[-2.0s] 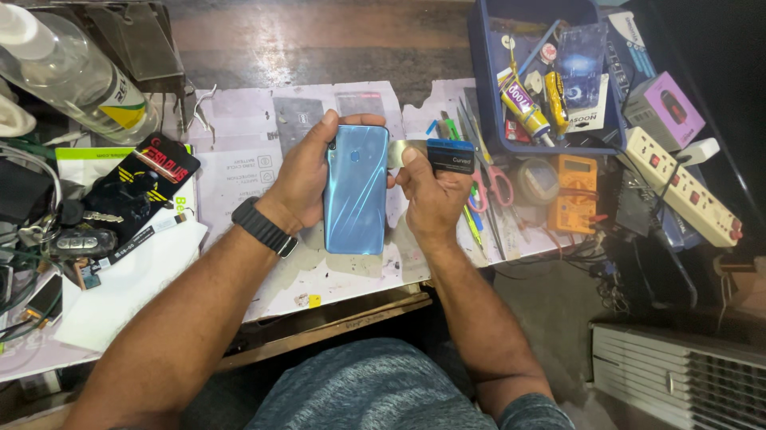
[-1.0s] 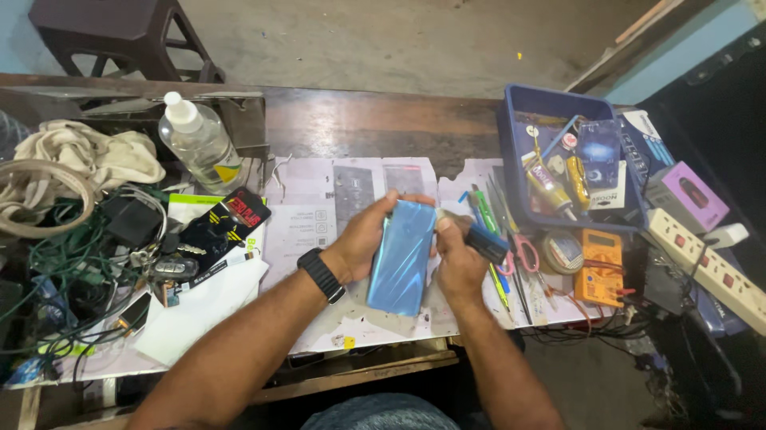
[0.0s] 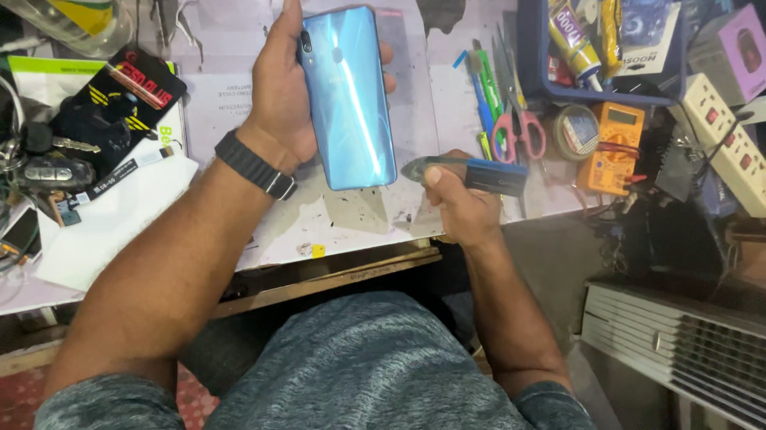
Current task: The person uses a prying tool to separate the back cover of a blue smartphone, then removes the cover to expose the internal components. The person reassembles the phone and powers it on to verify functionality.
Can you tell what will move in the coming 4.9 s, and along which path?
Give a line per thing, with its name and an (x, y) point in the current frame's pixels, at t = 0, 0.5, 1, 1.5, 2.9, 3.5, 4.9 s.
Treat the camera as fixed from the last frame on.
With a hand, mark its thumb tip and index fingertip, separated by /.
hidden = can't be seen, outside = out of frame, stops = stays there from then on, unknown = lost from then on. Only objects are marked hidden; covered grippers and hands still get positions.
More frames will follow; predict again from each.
blue smartphone: (348, 98) (347, 96) (358, 111) (372, 142) (373, 167) (375, 158) (376, 141)
phone back cover, blue outside and black inside: (348, 98) (347, 96) (358, 111) (372, 142) (373, 167) (375, 158) (376, 141)
metal prying tool with blue and black handle: (469, 173) (469, 177) (459, 169) (481, 111) (467, 86) (480, 71) (475, 102)
left hand: outside/(372, 20) outside/(367, 24) (299, 3)/(385, 36) (347, 27)/(415, 78) (385, 70)/(424, 132) (387, 65)/(430, 124) (345, 27)/(406, 75)
right hand: (434, 174)/(432, 180) (431, 176)/(427, 191) (420, 169)/(418, 184) (436, 106)/(442, 136) (429, 102)/(428, 111) (437, 88)/(437, 103) (435, 123)/(443, 139)

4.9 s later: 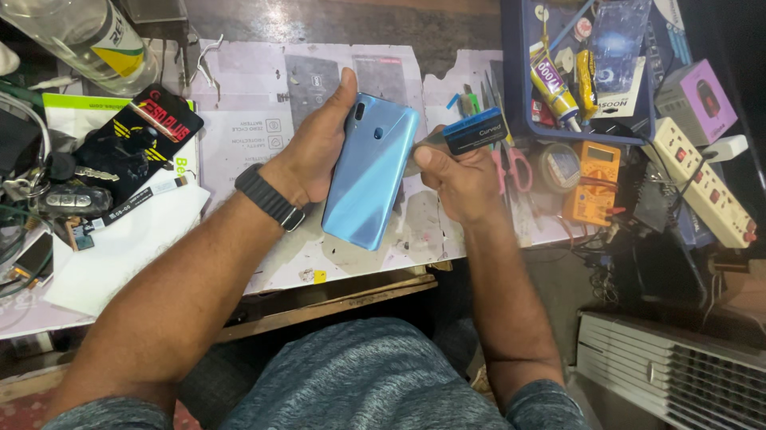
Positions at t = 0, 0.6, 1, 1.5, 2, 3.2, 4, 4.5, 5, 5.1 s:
blue smartphone: (370, 172) (360, 151) (364, 146) (355, 141) (356, 138) (422, 140) (387, 181) (373, 182) stops
phone back cover, blue outside and black inside: (370, 172) (325, 160) (313, 156) (302, 147) (296, 146) (340, 121) (280, 144) (251, 167) (225, 171) (223, 174)
metal prying tool with blue and black handle: (460, 137) (394, 187) (393, 189) (433, 166) stops
left hand: (342, 73)/(397, 113) (291, 57)/(393, 90) (297, 45)/(397, 87) (279, 32)/(387, 73) (271, 43)/(382, 69) (329, 88)/(354, 84) (269, 96)/(277, 88) (247, 121)/(241, 109) (227, 127)/(207, 133) (226, 129)/(206, 135)
right hand: (424, 156)/(431, 170) (352, 194)/(353, 190) (358, 198)/(360, 198) (444, 204)/(458, 174) (375, 187)/(363, 180) (429, 185)/(417, 172) (405, 224)/(391, 209) (391, 238)/(375, 216) (381, 256)/(365, 220) (381, 258)/(364, 222)

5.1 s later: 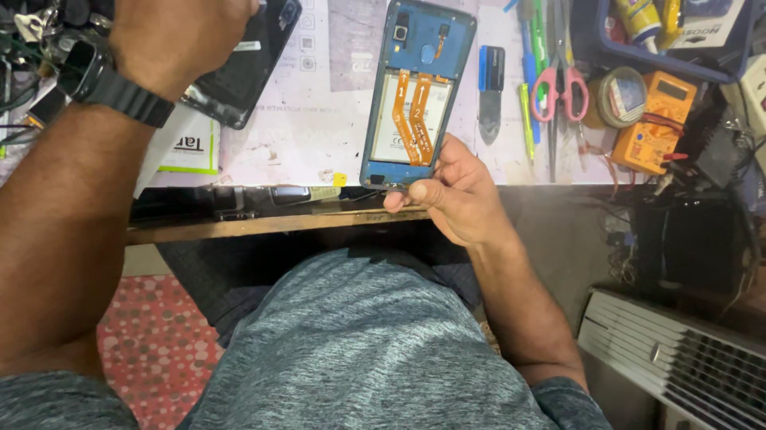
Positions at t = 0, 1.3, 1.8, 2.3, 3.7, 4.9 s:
blue smartphone: (418, 97) (420, 105) (416, 95) (412, 90) (407, 96) (388, 54)
phone back cover, blue outside and black inside: (247, 57) (233, 47) (233, 47) (233, 47) (229, 39) (333, 84)
left hand: outside/(230, 4) (367, 101)/(382, 75) (370, 95)/(377, 74) (371, 90)/(378, 69) (238, 92)/(178, 19) (286, 85)/(316, 86)
right hand: (417, 185)/(403, 143) (412, 171)/(407, 123) (445, 151)/(417, 120) (427, 137)/(413, 106) (425, 107)/(444, 60) (377, 109)/(391, 72)

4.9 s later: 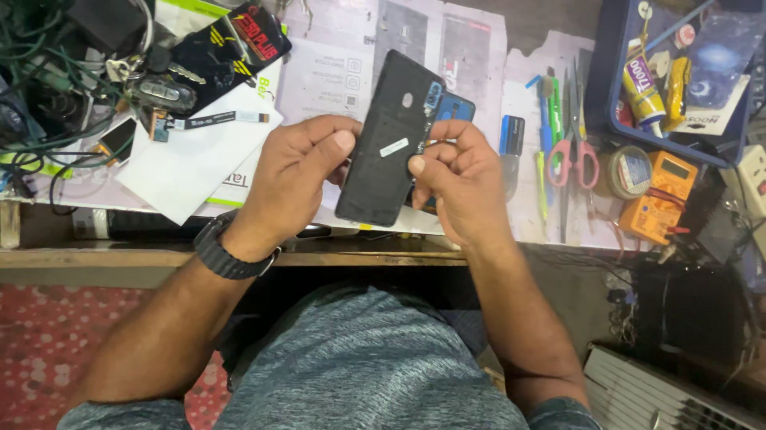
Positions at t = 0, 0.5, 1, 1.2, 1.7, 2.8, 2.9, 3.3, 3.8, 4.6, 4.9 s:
blue smartphone: (448, 137) (448, 137) (448, 137) (448, 137) (448, 137) (449, 148) (449, 148) (483, 151) (466, 130) (533, 111) (523, 110)
phone back cover, blue outside and black inside: (389, 139) (410, 146) (413, 155) (411, 153) (399, 154) (326, 98) stops
left hand: (351, 137)/(372, 139) (357, 180)/(375, 159) (358, 188)/(378, 171) (364, 184)/(372, 173) (350, 161)/(356, 156) (313, 108)/(285, 90) (353, 133)/(332, 113) (438, 124)/(430, 106) (434, 78)/(439, 57) (480, 54)/(523, 94) (450, 26)/(515, 92)
right hand: (417, 159)/(430, 131) (439, 170)/(459, 140) (438, 180)/(455, 151) (436, 181)/(455, 154) (417, 181)/(425, 158) (401, 187)/(455, 145) (409, 186)/(458, 143) (515, 182)/(457, 133) (442, 189)/(440, 133) (450, 171)/(450, 145) (445, 179)/(447, 152)

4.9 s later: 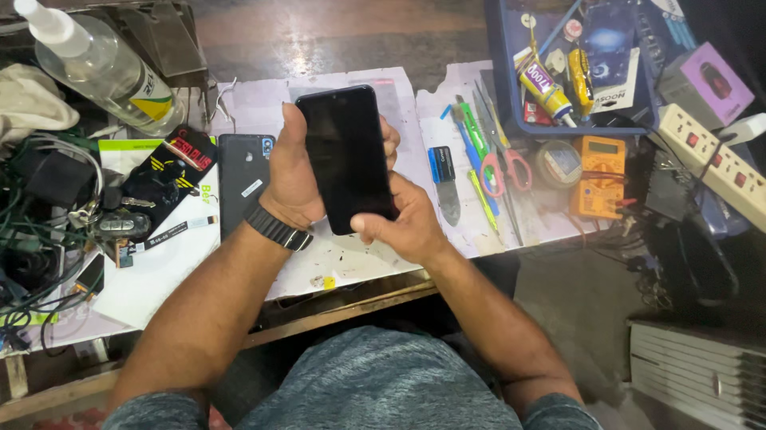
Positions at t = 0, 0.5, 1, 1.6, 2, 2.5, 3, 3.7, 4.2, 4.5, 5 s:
left hand: (276, 108)/(378, 131) (257, 104)/(357, 136) (266, 110)/(357, 132) (264, 92)/(365, 125) (266, 80)/(368, 116) (272, 91)/(362, 117) (276, 96)/(363, 121) (281, 97)/(365, 122) (277, 92)/(370, 114) (272, 88)/(361, 103) (278, 89)/(360, 104)
right hand: (357, 218)/(355, 193) (357, 223)/(360, 191) (360, 223)/(363, 196) (368, 208)/(366, 195) (366, 214)/(359, 188) (350, 231)/(360, 173) (350, 230)/(359, 175) (351, 229)/(359, 173) (359, 211)/(358, 171) (370, 160)/(373, 143) (340, 139)/(354, 93)

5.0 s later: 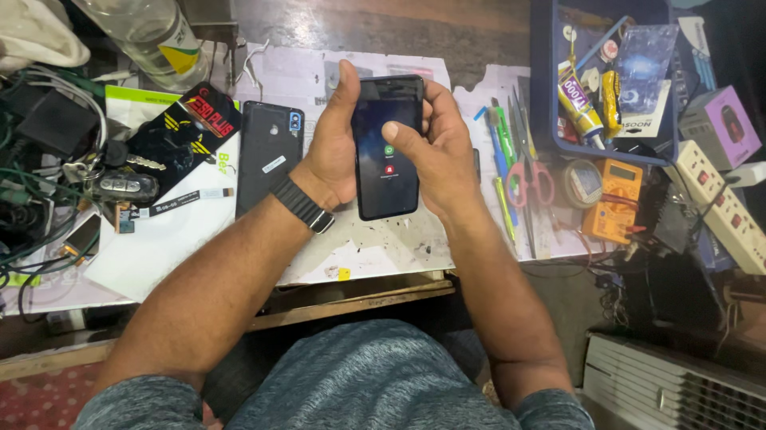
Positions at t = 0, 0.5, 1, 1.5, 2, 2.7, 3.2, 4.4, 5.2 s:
left hand: (336, 66)/(414, 95) (339, 64)/(416, 101) (335, 62)/(416, 106) (337, 60)/(418, 103) (331, 59)/(414, 92) (325, 59)/(410, 87) (324, 56)/(409, 86) stops
right hand: (387, 130)/(403, 81) (434, 124)/(415, 89) (398, 149)/(410, 83) (418, 166)/(425, 96) (402, 215)/(404, 169) (373, 235)/(407, 195) (361, 233)/(401, 171) (406, 224)/(451, 182) (412, 217)/(449, 180)

